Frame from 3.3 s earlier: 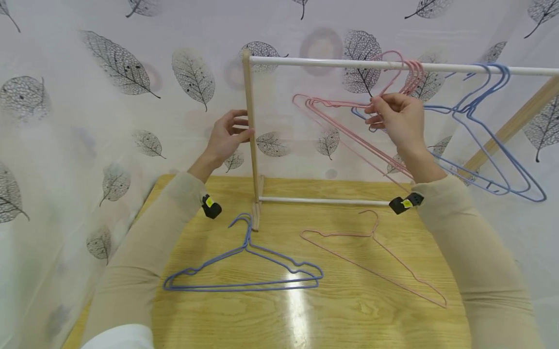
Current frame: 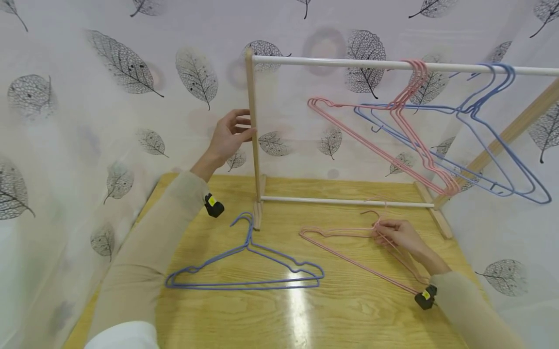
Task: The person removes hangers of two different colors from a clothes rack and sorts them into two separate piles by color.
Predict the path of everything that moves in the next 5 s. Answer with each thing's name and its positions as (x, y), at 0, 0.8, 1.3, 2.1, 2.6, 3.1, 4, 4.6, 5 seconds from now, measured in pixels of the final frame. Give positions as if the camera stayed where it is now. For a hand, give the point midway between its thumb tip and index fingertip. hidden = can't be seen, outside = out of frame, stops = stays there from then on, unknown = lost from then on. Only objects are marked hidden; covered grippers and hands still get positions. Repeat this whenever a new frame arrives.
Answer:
right hand: (375, 227) (380, 224) (373, 211) (382, 167) (400, 136) (408, 107) (400, 104) (387, 106) (383, 103)

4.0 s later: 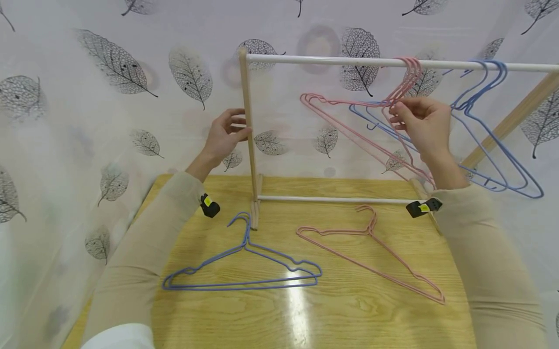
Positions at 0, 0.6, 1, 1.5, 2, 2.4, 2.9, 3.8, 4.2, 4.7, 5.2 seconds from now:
pink wire hanger: (377, 135) (372, 134) (372, 135) (388, 133) (392, 146) (392, 169) (380, 199) (372, 236) (373, 243) (370, 251) (372, 253)
right hand: (395, 102) (382, 104) (378, 101) (395, 95) (403, 110) (400, 133) (388, 163) (374, 204) (375, 214) (373, 224) (376, 223)

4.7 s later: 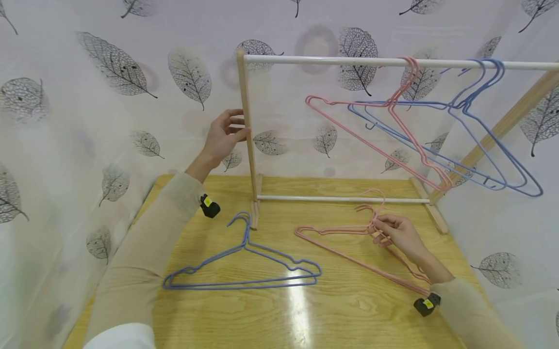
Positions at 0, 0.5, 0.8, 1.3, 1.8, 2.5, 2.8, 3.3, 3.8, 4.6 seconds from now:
right hand: (372, 223) (375, 222) (373, 224) (380, 219) (377, 203) (382, 168) (387, 149) (395, 120) (398, 99) (403, 101)

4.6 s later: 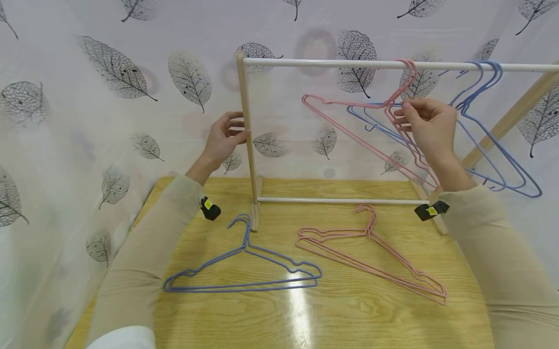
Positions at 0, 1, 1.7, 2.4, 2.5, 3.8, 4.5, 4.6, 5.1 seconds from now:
pink wire hanger: (380, 136) (365, 133) (365, 136) (383, 139) (384, 143) (371, 236) (371, 252) stops
right hand: (402, 103) (378, 105) (372, 102) (393, 107) (394, 110) (375, 207) (374, 226) stops

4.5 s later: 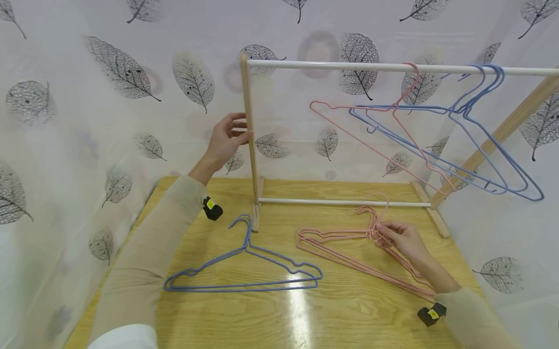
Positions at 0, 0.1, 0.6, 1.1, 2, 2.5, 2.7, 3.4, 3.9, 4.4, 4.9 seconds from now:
right hand: (375, 228) (375, 229) (379, 230) (377, 229) (381, 208) (375, 181) (379, 159) (405, 107) (403, 101) (390, 105) (401, 98)

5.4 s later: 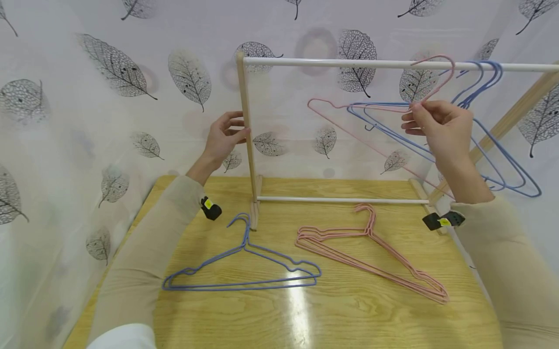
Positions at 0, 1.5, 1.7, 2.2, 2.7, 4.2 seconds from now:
pink wire hanger: (402, 147) (374, 254) stops
right hand: (411, 106) (379, 226) (378, 228) (374, 223) (375, 223) (441, 149)

